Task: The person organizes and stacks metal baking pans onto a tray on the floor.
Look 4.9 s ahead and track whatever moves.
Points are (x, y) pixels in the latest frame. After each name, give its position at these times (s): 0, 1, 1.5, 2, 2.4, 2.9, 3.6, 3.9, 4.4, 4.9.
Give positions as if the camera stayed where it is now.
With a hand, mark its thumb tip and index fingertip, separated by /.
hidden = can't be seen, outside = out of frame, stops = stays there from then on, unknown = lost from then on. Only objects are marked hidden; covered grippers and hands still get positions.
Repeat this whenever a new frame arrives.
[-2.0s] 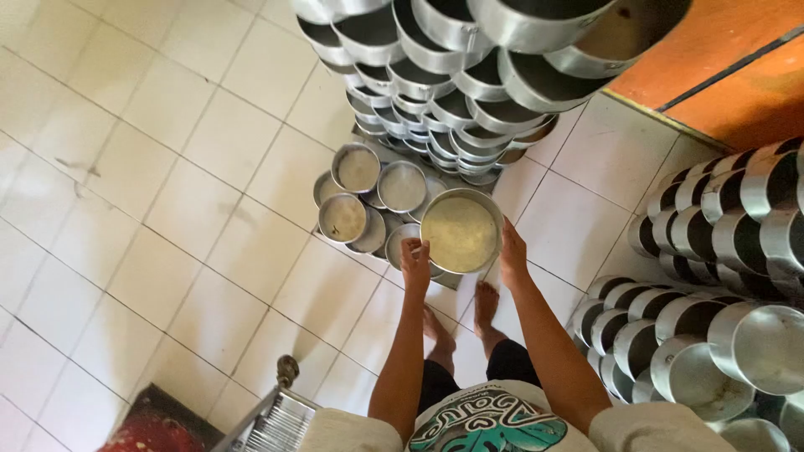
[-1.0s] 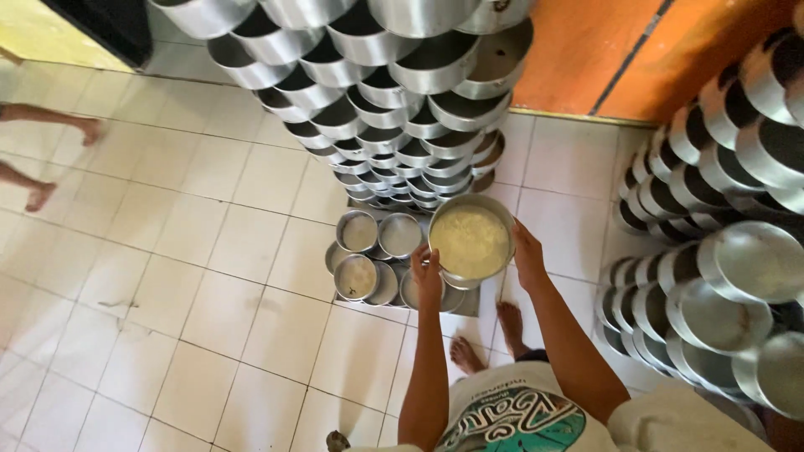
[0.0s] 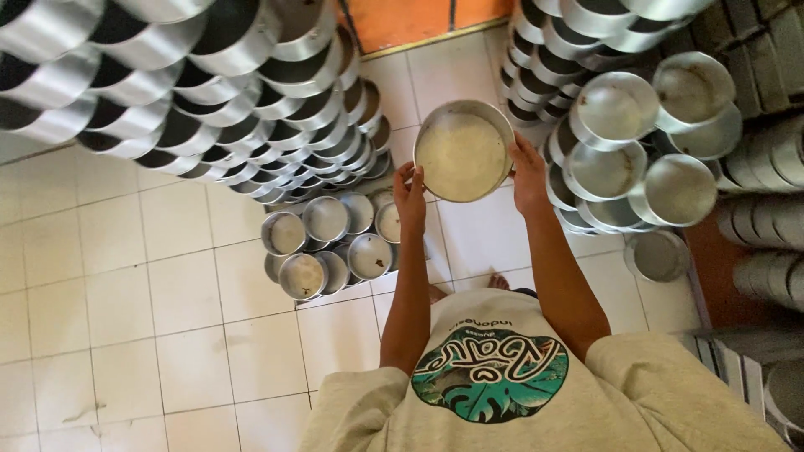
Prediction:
round metal baking pan: (464, 151) (580, 156) (624, 144) (676, 128) (711, 115) (729, 108) (744, 93) (739, 92) (734, 97) (733, 102)
left hand: (418, 169)/(414, 164) (536, 148)/(531, 146) (584, 135)/(579, 123) (634, 110)/(631, 100) (664, 102)/(665, 83) (688, 97)/(690, 77) (695, 94)/(691, 73) (693, 90)/(691, 71) (694, 91)/(688, 75) (688, 98)/(687, 82)
right hand: (513, 145)/(511, 131) (644, 172)/(643, 159) (673, 171)/(685, 160) (720, 157)/(735, 147) (749, 147)/(767, 139) (756, 143)/(779, 130) (774, 122)/(800, 107) (773, 117)/(796, 103) (772, 119)/(790, 110) (778, 116)/(793, 106)

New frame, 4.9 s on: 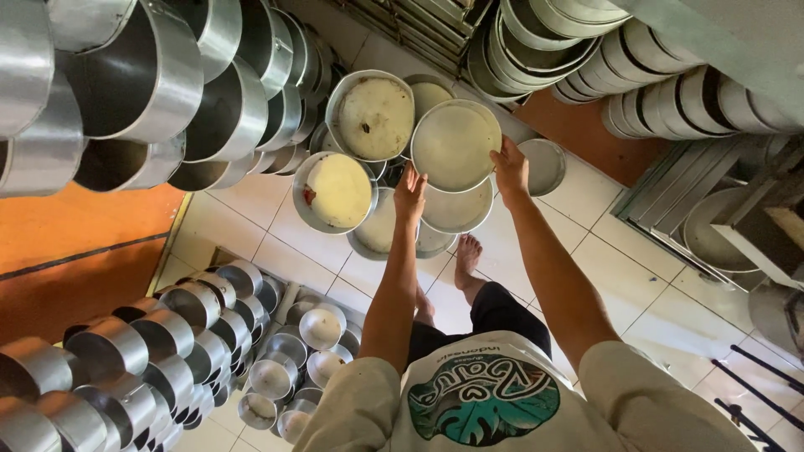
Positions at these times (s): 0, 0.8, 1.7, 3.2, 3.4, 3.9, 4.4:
round metal baking pan: (456, 146) (308, 259) stops
left hand: (424, 175)/(412, 157) (392, 212)/(396, 207) (336, 357)/(341, 345) outside outside outside outside
right hand: (492, 152)/(494, 133) (496, 163)/(502, 142) (409, 254)/(406, 244) (221, 450)/(210, 436) outside outside outside

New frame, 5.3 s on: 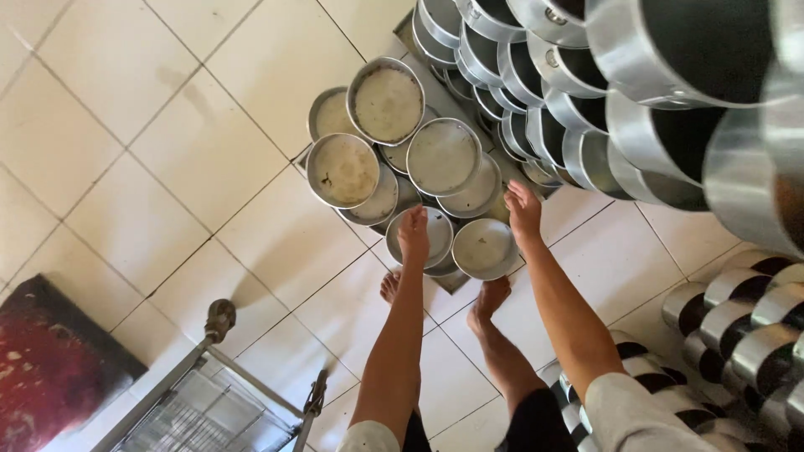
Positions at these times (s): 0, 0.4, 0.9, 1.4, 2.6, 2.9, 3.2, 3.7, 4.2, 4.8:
round metal baking pan with crumbs: (443, 157) (443, 157) (445, 164) (448, 173) (470, 266) (489, 299) (505, 330) (535, 359) (552, 380) (587, 413)
left hand: (424, 212)/(421, 208) (420, 185)/(406, 173) (424, 183)/(408, 172) (418, 191)/(405, 177) (424, 318)/(411, 285) (439, 342)/(425, 309) (453, 367)/(436, 333) (484, 406)/(475, 364) (504, 416)/(500, 374) (542, 440)/(538, 398)
right hand: (507, 192)/(511, 180) (491, 165)/(499, 151) (469, 167)/(475, 147) (473, 181)/(483, 157) (534, 285)/(535, 256) (575, 348)/(571, 307) (609, 409)/(605, 353) (629, 444)/(635, 398) outside/(650, 432) outside

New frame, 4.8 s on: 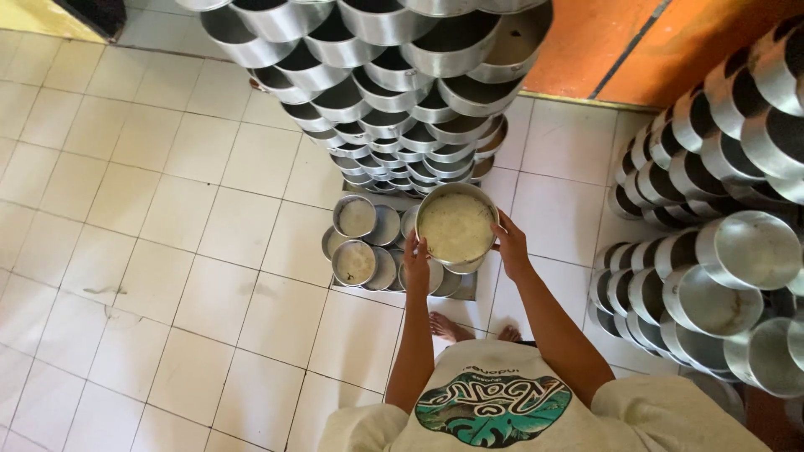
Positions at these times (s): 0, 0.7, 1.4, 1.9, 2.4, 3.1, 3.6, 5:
round metal baking pan with crumbs: (456, 223) (553, 239) (623, 259) (654, 279) (676, 281) (701, 282) (704, 277) (711, 273)
left hand: (422, 240)/(416, 228) (525, 245)/(518, 228) (601, 252)/(597, 232) (642, 257)/(641, 239) (674, 254)/(672, 237) (697, 258)/(696, 242) (693, 257)/(689, 243) (704, 254)/(704, 243)
right hand: (492, 223)/(494, 208) (613, 260)/(616, 243) (684, 298)/(693, 286) (708, 327)/(718, 319) (730, 330)/(743, 326) (763, 331)/(771, 328) (779, 323)/(785, 318) (769, 308)/(788, 305)

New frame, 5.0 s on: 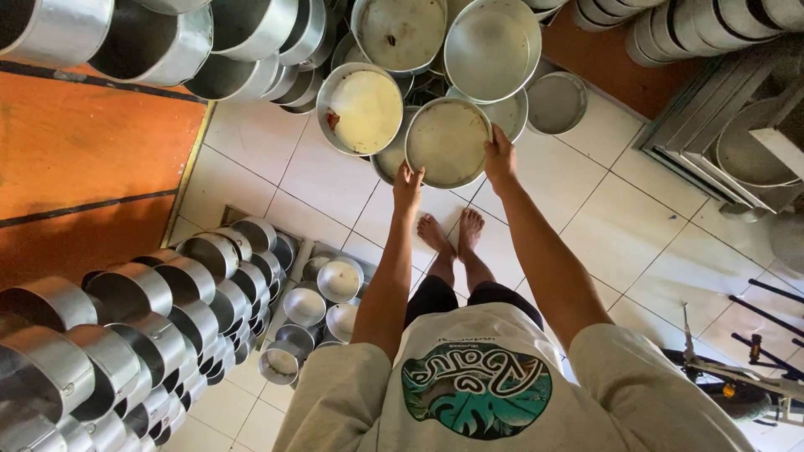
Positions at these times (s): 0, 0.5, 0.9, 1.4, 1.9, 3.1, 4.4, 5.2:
left hand: (422, 167)/(414, 154) (414, 166)/(401, 158) (373, 117)/(364, 95) (380, 82)/(385, 64) (386, 64)/(387, 63) (415, 177)/(403, 159) (430, 325)/(424, 317) (393, 422)/(389, 415)
right hand: (487, 141)/(489, 121) (489, 141)/(502, 118) (481, 112)/(497, 75) (455, 103)/(452, 81) (459, 96)/(446, 81) (466, 167)/(497, 138) (506, 259)/(509, 229) (423, 372)/(411, 359)

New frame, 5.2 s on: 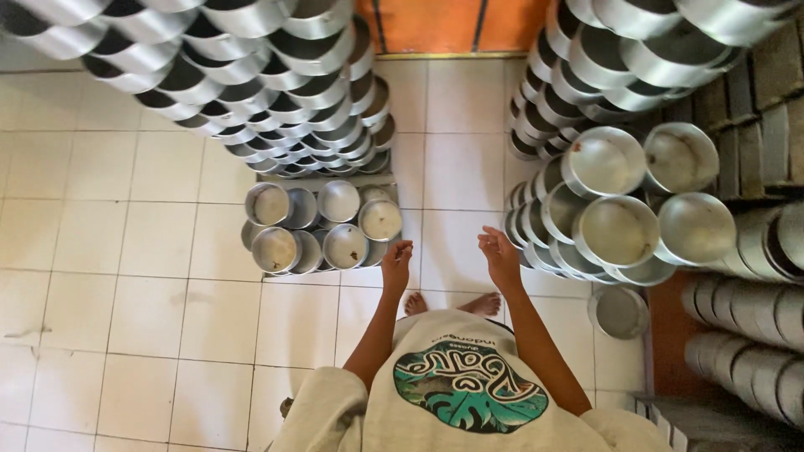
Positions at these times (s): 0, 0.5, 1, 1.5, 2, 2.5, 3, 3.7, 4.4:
round metal baking pan with brown stains: (275, 249) (275, 249) (275, 249) (275, 249) (275, 249) (275, 249) (275, 249) (294, 235) (294, 243)
left hand: (409, 248)/(410, 243) (322, 266)/(323, 262) (290, 281)/(292, 277) (263, 299)/(262, 294) (192, 302)/(195, 298) (195, 273)/(198, 270) (249, 265)/(249, 263) (256, 245)/(245, 239) (254, 252)/(245, 243)
right hand: (481, 241)/(482, 228) (389, 235)/(387, 228) (343, 210)/(339, 207) (292, 223)/(291, 220) (242, 232)/(244, 234) (259, 235)/(262, 239) (290, 227)/(291, 231) (283, 222)/(290, 217) (281, 224)/(287, 217)

